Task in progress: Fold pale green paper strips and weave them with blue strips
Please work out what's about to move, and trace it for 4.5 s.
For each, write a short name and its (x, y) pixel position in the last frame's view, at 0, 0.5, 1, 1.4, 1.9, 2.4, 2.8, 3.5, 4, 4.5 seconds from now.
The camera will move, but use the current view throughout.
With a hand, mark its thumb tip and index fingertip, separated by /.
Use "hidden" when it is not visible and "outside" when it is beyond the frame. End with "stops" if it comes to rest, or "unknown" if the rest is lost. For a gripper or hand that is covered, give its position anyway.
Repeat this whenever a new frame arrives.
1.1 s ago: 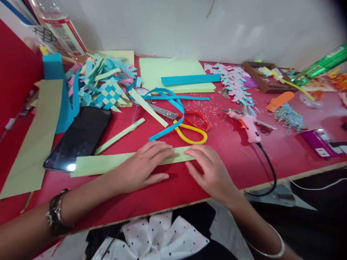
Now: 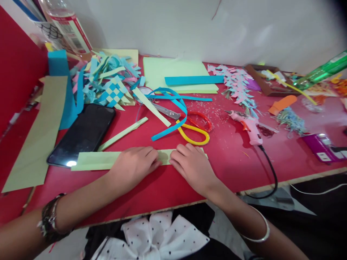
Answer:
wide pale green paper strip: (139, 158) (143, 159) (142, 158) (142, 158) (143, 159) (145, 158) (147, 158) (150, 159) (156, 155) (157, 155)
left hand: (158, 160)/(150, 164) (141, 162)/(135, 164) (152, 166)/(145, 164) (151, 162)/(143, 164) (137, 163)/(129, 164) (110, 166)/(105, 167) (87, 171)/(106, 162) (133, 209)/(142, 174) (143, 207)/(148, 170) (122, 206)/(122, 171)
right hand: (170, 160)/(174, 162) (171, 160)/(174, 162) (164, 164)/(168, 163) (166, 161)/(170, 162) (168, 161)/(173, 162) (190, 157)/(193, 159) (197, 157)/(200, 158) (203, 156)/(205, 154) (151, 201)/(153, 165) (189, 181)/(190, 157)

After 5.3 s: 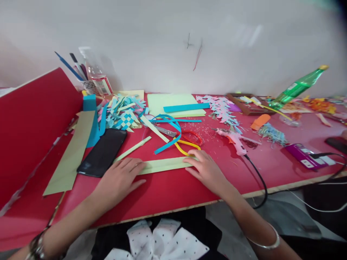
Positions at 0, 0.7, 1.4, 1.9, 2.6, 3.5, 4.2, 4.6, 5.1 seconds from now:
wide pale green paper strip: (160, 165) (156, 167) (129, 156) (122, 126) (151, 119) (163, 143) (170, 145) (174, 145) (163, 155)
left hand: (142, 177)/(144, 167) (159, 161)/(153, 164) (123, 152)/(123, 152) (143, 120)/(136, 127) (70, 117)/(68, 124) (147, 96)/(149, 92) (148, 96)/(144, 108) (149, 97)/(144, 113) (152, 99)/(152, 109)
right hand: (188, 167)/(184, 162) (165, 158)/(166, 163) (192, 138)/(188, 138) (147, 123)/(156, 129) (168, 110)/(176, 116) (157, 102)/(149, 98) (151, 106)/(152, 104) (148, 105)/(155, 107) (155, 98)/(163, 109)

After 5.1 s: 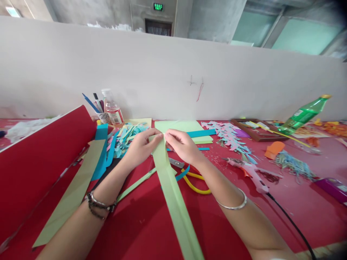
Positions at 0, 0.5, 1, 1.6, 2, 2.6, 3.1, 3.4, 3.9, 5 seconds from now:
wide pale green paper strip: (175, 199) (171, 199) (183, 196) (184, 169) (183, 172) (176, 183) (171, 179) (175, 169) (174, 174) (160, 155)
narrow pale green paper strip: hidden hidden (169, 134) (171, 128) (170, 128) (169, 127) (171, 126) (174, 123) (167, 126) (177, 123)
right hand: (166, 135)/(173, 145) (165, 135)/(173, 146) (162, 136)/(175, 145) (169, 129)/(177, 141) (162, 136)/(173, 144) (168, 138)/(173, 145) (169, 134)/(176, 144) (171, 129)/(176, 140) (166, 137)/(175, 146) (167, 136)/(173, 146)

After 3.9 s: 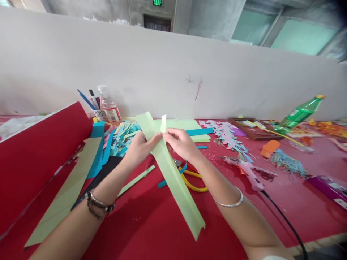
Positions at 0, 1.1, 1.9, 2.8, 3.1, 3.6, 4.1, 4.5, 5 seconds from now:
wide pale green paper strip: (171, 172) (156, 153) (155, 146) (153, 135) (154, 139) (155, 135) (155, 138) (152, 134) (150, 131)
narrow pale green paper strip: (164, 123) (174, 121) (166, 123) (169, 124) (167, 131) (167, 124) (167, 125) (167, 126) (169, 128)

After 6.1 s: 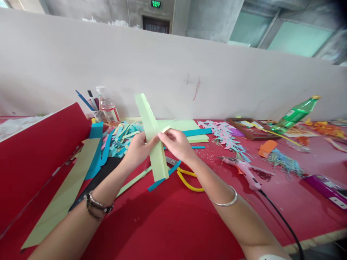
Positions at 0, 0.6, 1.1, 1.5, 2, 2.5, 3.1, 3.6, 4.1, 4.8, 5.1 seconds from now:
wide pale green paper strip: (151, 131) (152, 135) (147, 131) (149, 132) (145, 126) (145, 125) (143, 122) (146, 121) (144, 119) (143, 115) (142, 113)

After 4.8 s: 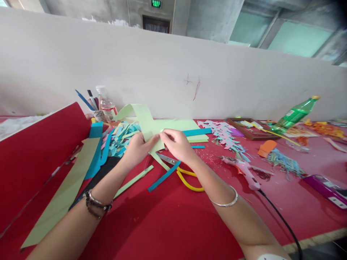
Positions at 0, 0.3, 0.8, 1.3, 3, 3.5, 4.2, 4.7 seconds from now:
wide pale green paper strip: (142, 114) (141, 112) (142, 113) (141, 108) hidden (174, 135) stops
narrow pale green paper strip: (163, 130) (164, 124) (165, 124) (163, 124) (146, 180) (150, 180) (174, 169) (173, 170)
left hand: (161, 136)/(159, 145) (160, 134)/(158, 142) (163, 137)/(160, 146) (161, 136)/(157, 146) (140, 161)/(147, 155) (142, 161)/(146, 156) (155, 163)/(157, 166) (176, 192)/(177, 194)

